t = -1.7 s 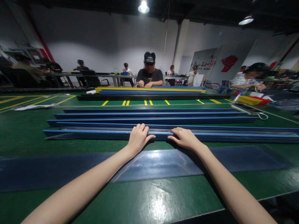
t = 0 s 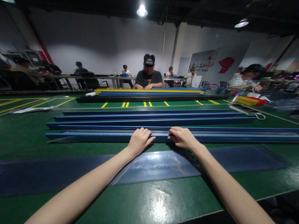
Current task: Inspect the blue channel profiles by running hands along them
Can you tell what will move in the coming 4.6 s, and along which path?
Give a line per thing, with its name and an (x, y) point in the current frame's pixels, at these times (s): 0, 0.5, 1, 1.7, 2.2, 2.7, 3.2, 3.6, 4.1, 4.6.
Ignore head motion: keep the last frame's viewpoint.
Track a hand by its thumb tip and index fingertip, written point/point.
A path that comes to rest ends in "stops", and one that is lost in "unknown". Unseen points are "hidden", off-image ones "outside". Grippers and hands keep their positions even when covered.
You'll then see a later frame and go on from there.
long blue channel profile with clear film: (182, 135) (195, 135) (194, 134) (198, 135) (208, 135) (207, 135) (208, 135) (215, 134) stops
right hand: (169, 136)/(172, 138) (180, 135)/(183, 137) (168, 137)/(172, 136) (169, 137)/(173, 138) (178, 137)/(181, 138) (173, 137)/(177, 137) (169, 137)/(173, 137) (175, 136)/(179, 137) stops

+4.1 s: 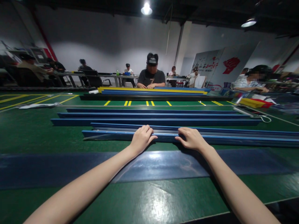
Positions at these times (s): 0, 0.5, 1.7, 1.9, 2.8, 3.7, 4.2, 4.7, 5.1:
long blue channel profile with clear film: (220, 136) (219, 136) (217, 137) (217, 137) (217, 136) (217, 136) (218, 137) (222, 137) (231, 137)
right hand: (176, 137)/(179, 137) (176, 137)/(179, 137) (170, 140)/(173, 139) (170, 140)/(173, 139) (169, 139)/(171, 136) (169, 139)/(170, 136) (166, 137)/(167, 138) (167, 137)/(170, 138) (176, 138)/(179, 139)

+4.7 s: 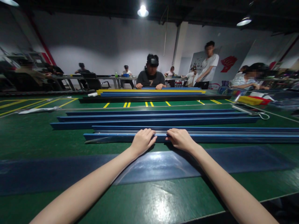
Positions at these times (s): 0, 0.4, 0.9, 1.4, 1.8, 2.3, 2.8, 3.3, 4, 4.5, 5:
long blue channel profile with clear film: (221, 135) (230, 135) (230, 135) (230, 135) (231, 135) (231, 135) (227, 134) (225, 134) stops
left hand: (156, 137)/(154, 134) (156, 136)/(153, 136) (157, 137)/(153, 136) (157, 137)/(153, 136) (156, 135)/(152, 136) (152, 132)/(150, 135) (143, 136)/(141, 136) (143, 137)/(141, 137) (142, 140)/(140, 137) (135, 140)/(135, 137) (135, 140)/(132, 138)
right hand: (167, 138)/(170, 138) (176, 137)/(179, 139) (174, 138)/(177, 138) (169, 138)/(172, 138) (168, 138)/(172, 139) (168, 137)/(170, 139) (169, 137)/(171, 139) (169, 136)/(172, 139) (168, 139)/(171, 140) (159, 141)/(163, 141) (146, 141)/(152, 139)

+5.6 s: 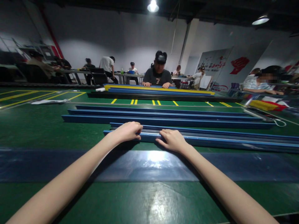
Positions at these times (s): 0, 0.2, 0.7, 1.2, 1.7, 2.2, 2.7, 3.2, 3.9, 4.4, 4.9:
left hand: (140, 138)/(138, 135) (141, 138)/(138, 134) (142, 139)/(138, 135) (143, 139)/(134, 135) (144, 139)/(136, 137) (144, 139)/(138, 134) (144, 139)/(139, 134) (144, 139)/(139, 134) (144, 139)/(140, 135) (142, 139)/(140, 135) (133, 140)/(133, 135)

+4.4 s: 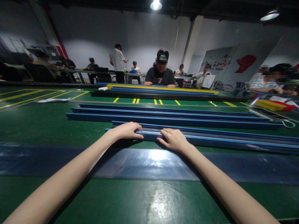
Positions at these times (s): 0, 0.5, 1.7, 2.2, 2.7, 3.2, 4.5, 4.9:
long blue channel profile with clear film: (249, 144) (249, 144) (242, 143) (240, 141) (243, 140) (231, 141) (202, 134) (191, 134)
left hand: (143, 138)/(142, 134) (134, 138)/(134, 134) (142, 138)/(139, 137) (165, 139)/(162, 138) (181, 140)/(177, 137) (169, 137)/(167, 136) (170, 135)/(168, 132) (157, 132)/(157, 132)
right hand: (158, 138)/(162, 137) (158, 138)/(162, 137) (160, 137)/(162, 138) (177, 138)/(178, 139) (201, 141)/(202, 143) (191, 139)/(193, 141) (183, 134)/(184, 134) (177, 135)/(176, 134)

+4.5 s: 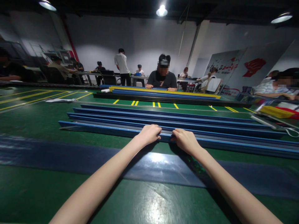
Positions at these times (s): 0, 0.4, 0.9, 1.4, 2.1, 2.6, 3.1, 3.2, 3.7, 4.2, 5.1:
long blue channel profile with clear film: (192, 139) (181, 138) (161, 133) (143, 131) (143, 129) (144, 127) (147, 123) stops
left hand: (160, 138)/(160, 135) (149, 134)/(148, 134) (131, 130)/(130, 131) (158, 133)/(154, 132) (141, 120)/(139, 121) (140, 118)/(138, 121) (138, 114)/(137, 117) (137, 114)/(137, 117) (137, 113)/(136, 116) (139, 115)/(137, 118) (153, 115)/(154, 108)
right hand: (175, 138)/(176, 138) (168, 138)/(168, 138) (195, 137)/(197, 139) (176, 133)/(178, 135) (178, 124)/(179, 124) (177, 124)/(179, 125) (173, 120)/(174, 121) (172, 119)/(174, 120) (172, 119)/(173, 120) (176, 121)/(175, 122) (174, 116)/(174, 110)

